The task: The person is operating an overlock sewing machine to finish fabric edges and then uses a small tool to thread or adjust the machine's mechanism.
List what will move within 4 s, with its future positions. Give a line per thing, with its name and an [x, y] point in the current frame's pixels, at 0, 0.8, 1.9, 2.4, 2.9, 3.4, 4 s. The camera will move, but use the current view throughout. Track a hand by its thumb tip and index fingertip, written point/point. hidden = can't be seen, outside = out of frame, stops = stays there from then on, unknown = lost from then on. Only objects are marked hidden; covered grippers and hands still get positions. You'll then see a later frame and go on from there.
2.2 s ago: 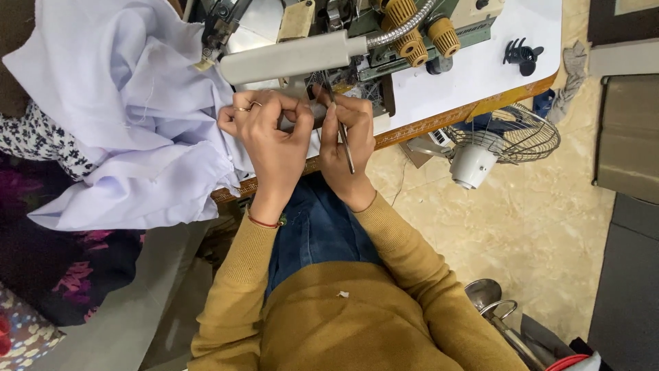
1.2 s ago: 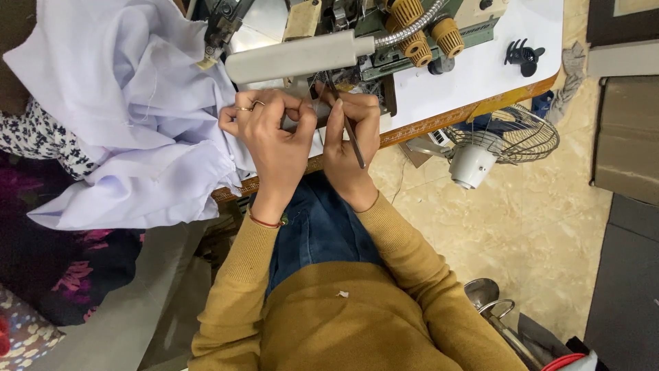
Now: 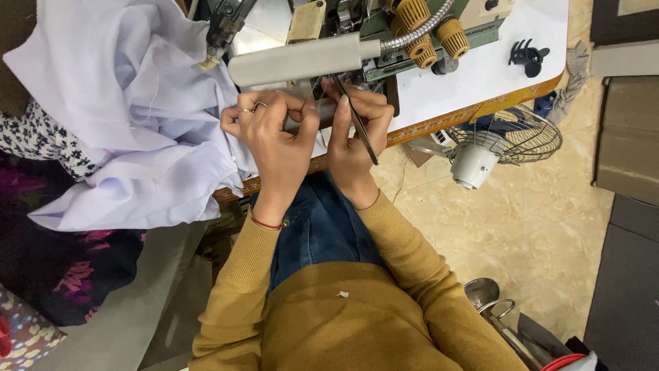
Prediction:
metal tweezers: [356, 122] [393, 144] [312, 263] [332, 288] [380, 309] [385, 182] [409, 166]
white sewing thread: hidden [331, 105] [313, 166] [303, 198] [338, 195] [343, 162] [310, 130]
left hand: [305, 102]/[303, 119] [294, 104]/[269, 91] [298, 196]/[312, 171] [288, 268]/[282, 266] [337, 285]/[329, 287] [346, 178]/[351, 176] [300, 133]/[303, 175]
right hand: [344, 99]/[345, 102] [378, 128]/[387, 134] [301, 247]/[304, 249] [308, 258]/[282, 264] [334, 295]/[343, 272] [340, 174]/[343, 180] [421, 154]/[359, 144]

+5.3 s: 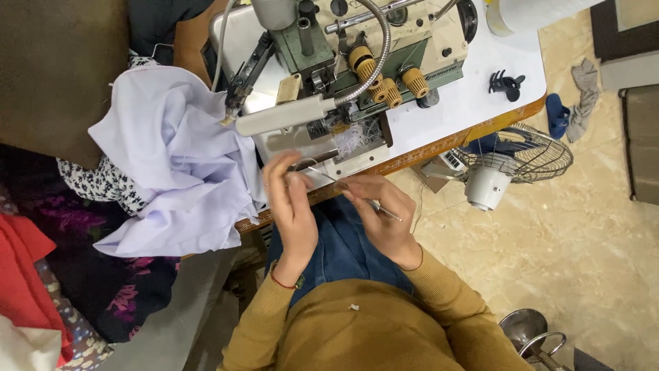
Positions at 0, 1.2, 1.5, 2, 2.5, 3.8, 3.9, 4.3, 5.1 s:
metal tweezers: [356, 194] [367, 211] [357, 212] [373, 216] [371, 185] [344, 162] stops
white sewing thread: [304, 165] [310, 175] [310, 178] [322, 170] [318, 141] [308, 136] stops
left hand: [290, 176]/[298, 157] [296, 174]/[306, 184] [301, 172]/[311, 185] [291, 142]/[301, 133] [297, 129]/[300, 133] [294, 136]/[297, 125] stops
right hand: [340, 188]/[346, 184] [342, 209]/[349, 203] [337, 208]/[340, 205] [353, 204]/[358, 203] [356, 165]/[356, 173] [335, 142]/[336, 151] [336, 142]/[336, 150] [331, 142]/[333, 153] [330, 139]/[332, 149]

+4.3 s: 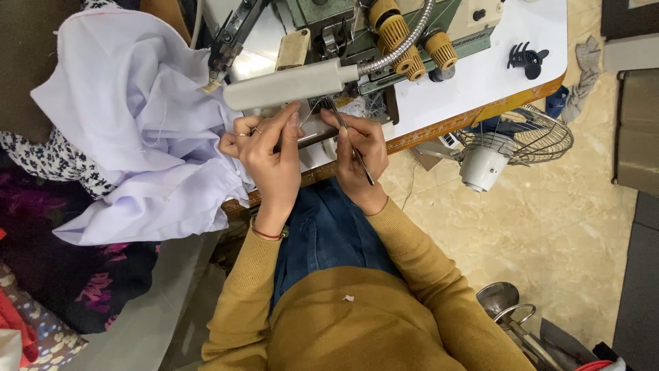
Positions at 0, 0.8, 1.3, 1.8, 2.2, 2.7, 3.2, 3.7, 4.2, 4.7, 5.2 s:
metal tweezers: [352, 146] [351, 145] [348, 143] [363, 144] [411, 189] hidden hidden hidden hidden hidden hidden
pale lavender fabric: [145, 134] [145, 134] [145, 134] [145, 134] [145, 134] [145, 134] [145, 134] [145, 134] [145, 134] [145, 134] [176, 167]
left hand: [294, 113]/[298, 100] [296, 114]/[299, 101] [294, 115]/[298, 102] [294, 128]/[297, 114] [284, 111]/[283, 133] [238, 113]/[253, 111] [269, 80]/[263, 106] [270, 85]/[272, 111] [265, 82]/[273, 108] [261, 89]/[267, 101] [194, 171]/[217, 191]
right hand: [338, 123]/[340, 135] [337, 119]/[339, 131] [340, 121]/[341, 132] [349, 128]/[359, 139] [380, 164]/[393, 167] [321, 226]/[330, 198] [330, 224]/[335, 198] [332, 222]/[336, 196] [331, 221]/[334, 196] [330, 221]/[331, 195] [329, 224]/[326, 200]

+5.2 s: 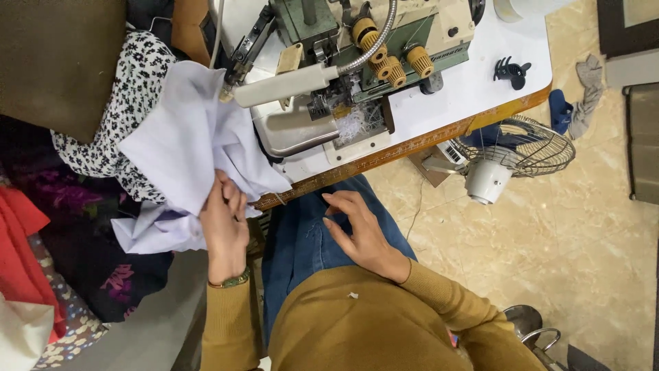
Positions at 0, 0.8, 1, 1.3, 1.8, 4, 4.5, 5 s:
metal tweezers: hidden hidden [403, 163] [388, 145] [327, 100] [392, 106] [381, 128] [379, 136]
left hand: [209, 170]/[229, 187] [329, 173]/[344, 166] [314, 133]/[307, 116] [310, 93]/[309, 84] [277, 99]/[279, 108] [308, 123]/[310, 115] [319, 95]/[318, 91] [316, 98]/[310, 94]
right hand: [329, 218]/[325, 193] [379, 216]/[359, 185] [397, 162]/[372, 144] [390, 140]/[363, 125] [326, 72]/[325, 69] [357, 93]/[358, 87] [354, 117]/[355, 120] [353, 128]/[354, 129]

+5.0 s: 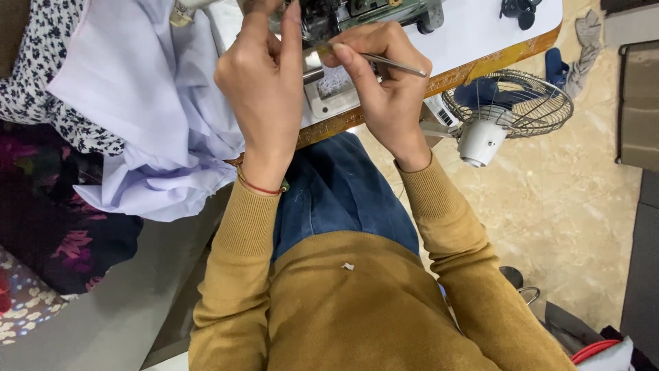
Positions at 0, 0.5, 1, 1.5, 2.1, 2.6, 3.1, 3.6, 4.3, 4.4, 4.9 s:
metal tweezers: [375, 59] [361, 26] [312, 13] [323, 13] [334, 21] outside [320, 12] [320, 21] [319, 25] [327, 23] [319, 119]
white sewing thread: hidden hidden hidden [289, 20] [273, 24] [268, 26] [272, 24] [280, 27] [292, 38] [293, 40] [301, 49]
left hand: [294, 13]/[287, 9] [278, 13]/[281, 20] [284, 18]/[290, 17] [281, 37]/[283, 36] [270, 46]/[276, 52] [264, 48]/[271, 51] [271, 48]/[277, 50] [277, 48]/[281, 50] [310, 59]/[311, 52] [310, 53]/[314, 54] [301, 96]/[304, 97]
right hand: [342, 47]/[343, 52] [356, 20]/[335, 11] outside/[299, 7] outside/[326, 20] [326, 15]/outside outside outside outside outside/[329, 18] outside/[330, 6] [307, 86]/[291, 77]

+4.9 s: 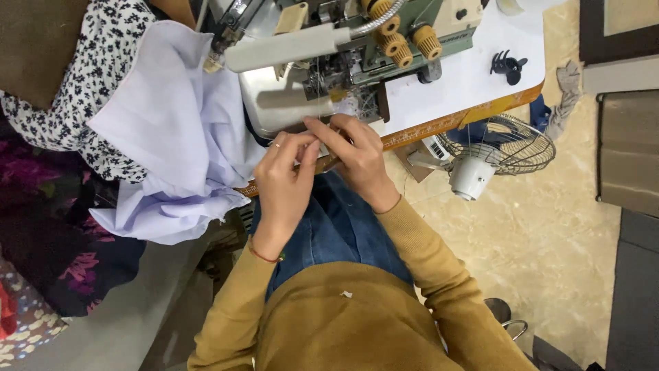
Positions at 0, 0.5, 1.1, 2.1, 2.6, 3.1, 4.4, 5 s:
metal tweezers: [329, 160] [350, 163] [342, 178] [325, 197] [317, 190] [319, 187] hidden hidden
pale lavender fabric: [173, 134] [173, 134] [173, 134] [207, 163] [204, 156] stops
white sewing thread: [318, 98] [327, 94] [319, 95] [289, 88] [286, 103] [300, 134] hidden hidden
left hand: [315, 139]/[317, 140] [283, 79]/[277, 77] [241, 89]/[244, 72] [277, 115]/[289, 106] [265, 127]/[277, 127] [296, 159]/[295, 161] [316, 182]/[312, 197] [313, 166]/[312, 172]
right hand: [321, 130]/[307, 122] [326, 130]/[325, 122] [325, 140]/[315, 133] [298, 177]/[295, 163] [301, 158]/[290, 145] [304, 149]/[295, 147] [319, 179]/[321, 194] [325, 148]/[324, 170]

